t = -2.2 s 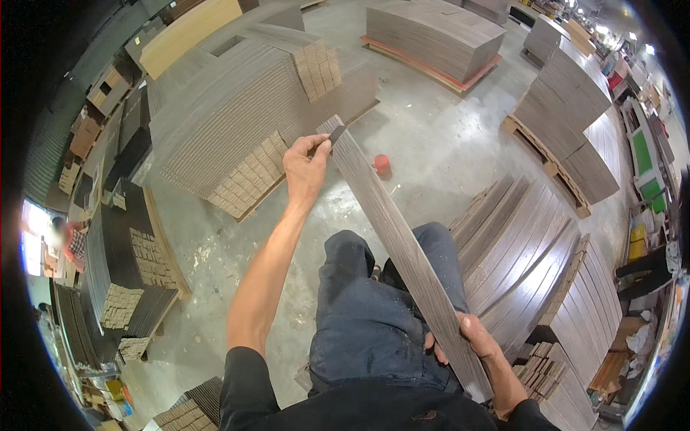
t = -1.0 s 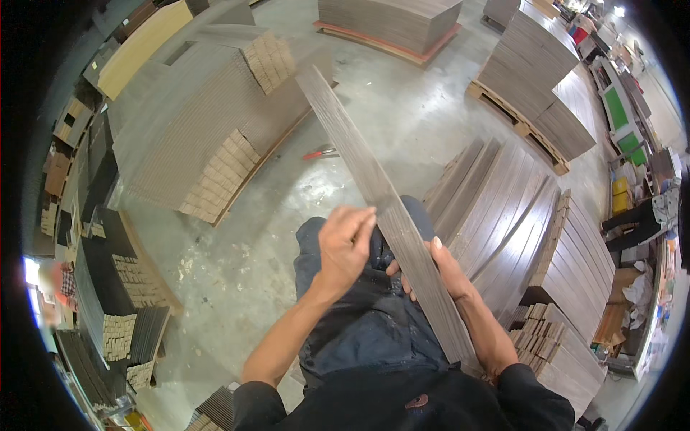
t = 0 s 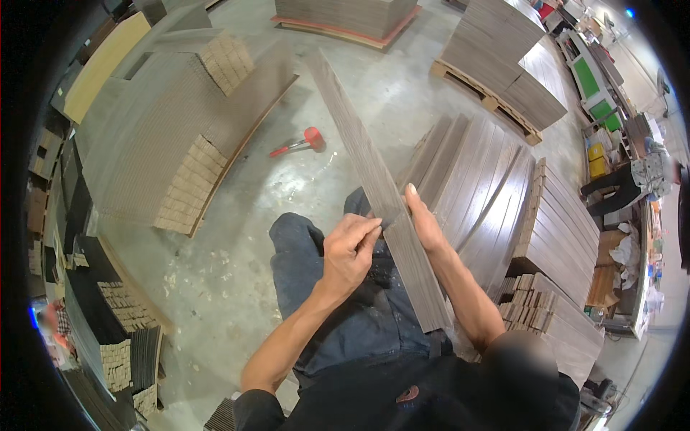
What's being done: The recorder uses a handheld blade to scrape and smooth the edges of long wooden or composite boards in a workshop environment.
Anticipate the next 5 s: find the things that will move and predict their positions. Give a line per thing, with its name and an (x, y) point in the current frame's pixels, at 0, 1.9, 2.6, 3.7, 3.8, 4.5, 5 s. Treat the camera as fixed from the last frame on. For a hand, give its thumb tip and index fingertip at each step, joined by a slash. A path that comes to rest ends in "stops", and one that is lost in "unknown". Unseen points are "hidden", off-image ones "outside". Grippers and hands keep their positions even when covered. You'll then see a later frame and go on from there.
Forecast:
dark metal scraper blade: (385, 224) (335, 206) (231, 139) (354, 205) (363, 209) (433, 282) (386, 269)
long gray wood-grain board: (381, 192) (341, 206) (332, 210) (363, 211) (366, 209) (382, 179) (402, 146)
left hand: (377, 231)/(380, 222) (339, 223)/(339, 221) (224, 150)/(223, 145) (348, 217)/(347, 209) (355, 219)/(355, 210) (415, 291)/(427, 282) (376, 270)/(376, 266)
right hand: (410, 185)/(374, 209) (382, 254)/(378, 224) (385, 261)/(380, 234) (390, 210)/(362, 206) (391, 204)/(364, 201) (388, 137)/(357, 139) (407, 146)/(392, 130)

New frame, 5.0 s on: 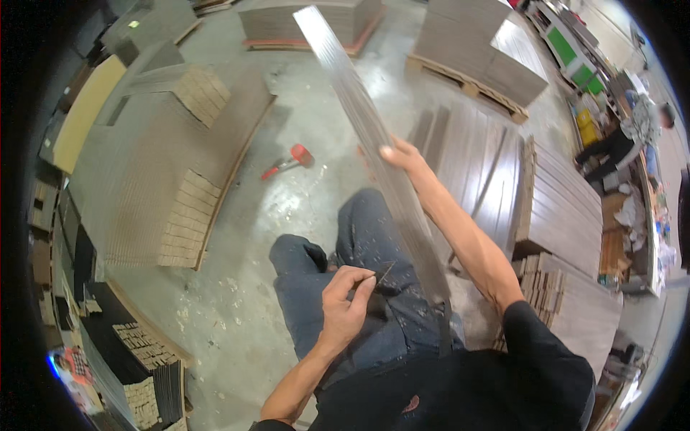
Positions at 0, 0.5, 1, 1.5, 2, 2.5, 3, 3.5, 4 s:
dark metal scraper blade: (382, 277) (318, 191) (309, 254) (342, 286) (357, 279) (340, 277) (322, 274) (320, 259) (325, 246)
long gray wood-grain board: (378, 151) (363, 126) (414, 109) (422, 201) (424, 228) (415, 233) (418, 221) (526, 211) (577, 270)
left hand: (372, 279)/(371, 275) (308, 205)/(307, 196) (302, 248)/(312, 250) (335, 281)/(345, 287) (350, 278)/(359, 278) (333, 272)/(341, 274) (317, 269)/(323, 272) (315, 250)/(322, 251) (323, 237)/(328, 240)
right hand: (383, 150)/(367, 135) (387, 162)/(365, 142) (422, 98)/(400, 94) (450, 160)/(431, 167) (456, 199)/(430, 192) (446, 220)/(453, 208) (412, 240)/(385, 224) (529, 223)/(519, 200) (576, 274)/(569, 257)

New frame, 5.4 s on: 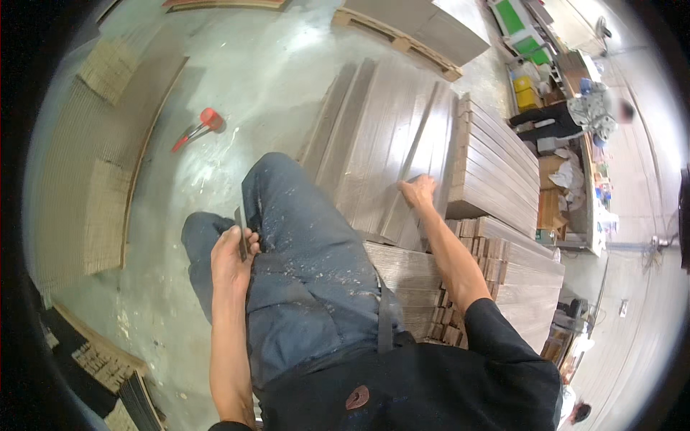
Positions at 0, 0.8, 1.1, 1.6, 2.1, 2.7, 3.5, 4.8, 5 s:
dark metal scraper blade: (241, 231) (189, 220) (146, 219) (138, 199) (146, 195) (226, 191) (286, 209) (264, 211) (271, 210)
long gray wood-grain board: (422, 162) (307, 151) (248, 207) (239, 210) (240, 213) (239, 203) (239, 190) (248, 226) (248, 225)
left hand: (236, 227)/(241, 228) (184, 217)/(185, 215) (139, 212)/(140, 212) (132, 203)/(133, 202) (144, 199)/(143, 197) (221, 199)/(220, 194) (277, 215)/(275, 210) (255, 208)/(257, 205) (262, 217)/(262, 217)
right hand: (398, 183)/(421, 178) (353, 218)/(356, 177) (351, 237)/(331, 197) (351, 236)/(329, 197) (350, 235)/(328, 197) (347, 234)/(331, 195) (322, 232)/(314, 188) (309, 212)/(279, 231) (306, 212)/(280, 231)

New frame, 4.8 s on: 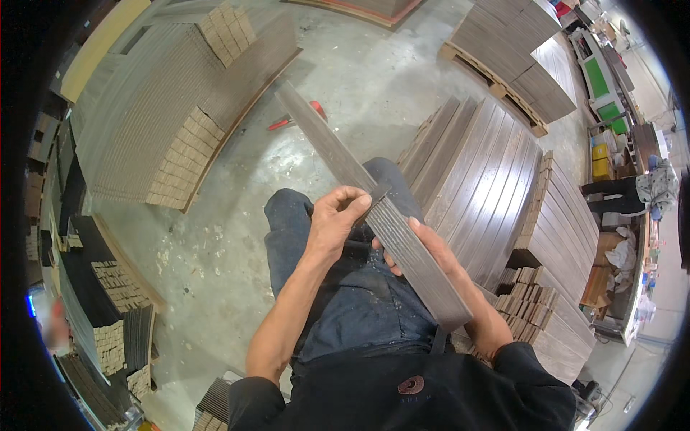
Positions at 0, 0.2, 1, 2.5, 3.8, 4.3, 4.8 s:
dark metal scraper blade: (373, 203) (378, 205) (305, 154) (271, 170) (354, 200) (351, 193) (386, 211)
long gray wood-grain board: (375, 205) (377, 204) (360, 198) (348, 199) (344, 203) (349, 199) (364, 194)
left hand: (367, 197)/(368, 197) (369, 207)/(368, 208) (295, 154)/(297, 154) (265, 172)/(267, 168) (344, 213)/(343, 204) (341, 205)/(340, 196) (374, 220)/(377, 210)
right hand: (414, 214)/(380, 224) (413, 213)/(381, 225) (417, 220)/(380, 226) (400, 269)/(396, 233) (392, 269)/(388, 235) (388, 258)/(381, 226) (394, 238)/(384, 215)

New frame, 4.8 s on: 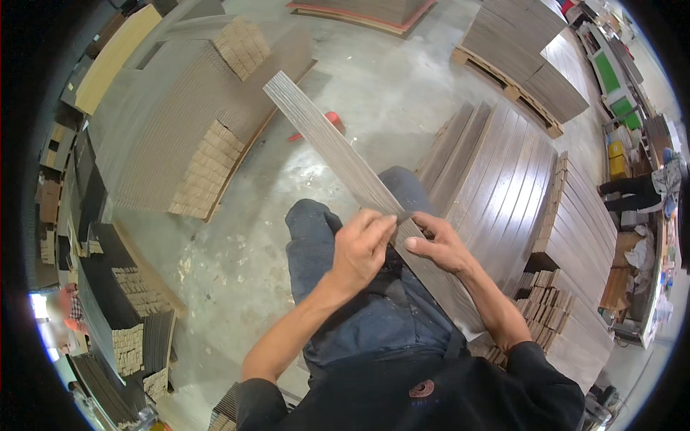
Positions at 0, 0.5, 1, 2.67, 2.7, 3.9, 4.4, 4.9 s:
dark metal scraper blade: (401, 218) (392, 199) (417, 219) (375, 245) (373, 241) (324, 218) (336, 208) (341, 203)
long gray wood-grain board: (381, 201) (391, 204) (407, 204) (465, 195) (463, 196) (491, 198) (583, 275) (582, 302)
left hand: (390, 226)/(392, 217) (383, 209)/(383, 199) (407, 227)/(409, 218) (373, 246)/(377, 240) (369, 240)/(373, 235) (323, 204)/(326, 207) (334, 195)/(339, 196) (338, 191)/(344, 191)
right hand: (409, 243)/(401, 222) (425, 211)/(395, 209) (428, 201)/(402, 199) (474, 190)/(468, 186) (469, 193)/(463, 191) (460, 216)/(440, 178) (568, 278)/(567, 242) (578, 302)/(572, 290)

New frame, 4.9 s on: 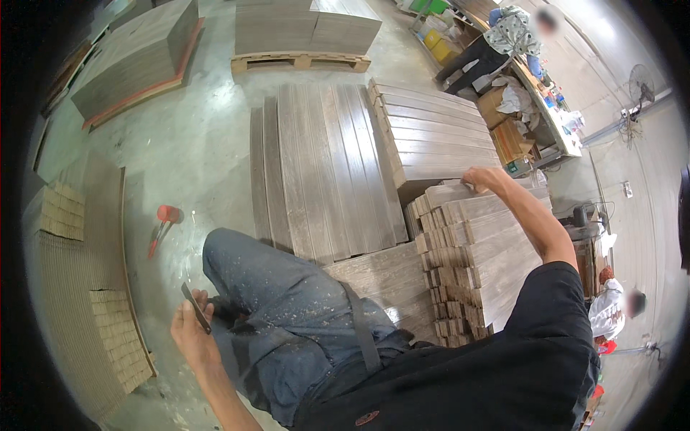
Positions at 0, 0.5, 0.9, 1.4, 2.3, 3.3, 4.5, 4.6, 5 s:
dark metal scraper blade: (195, 307) (201, 302) (211, 308) (213, 307) (212, 302) (212, 304) (213, 301) (210, 307) (144, 306)
long gray wood-grain board: (289, 169) (289, 169) (289, 169) (278, 174) (275, 168) (289, 169) (301, 157) (293, 162) (210, 221)
left hand: (185, 301)/(191, 295) (193, 300)/(199, 296) (202, 306)/(207, 303) (204, 303)/(208, 302) (205, 298)/(209, 296) (204, 299)/(208, 299) (205, 296)/(210, 294) (202, 302)/(207, 300) (138, 304)/(140, 301)
right hand: (476, 191)/(462, 186) (342, 201)/(315, 191) (309, 260)/(288, 249) (303, 240)/(289, 228) (306, 239)/(286, 228) (310, 217)/(298, 201) (321, 195)/(329, 188) (316, 206)/(325, 193) (316, 270)/(306, 233)

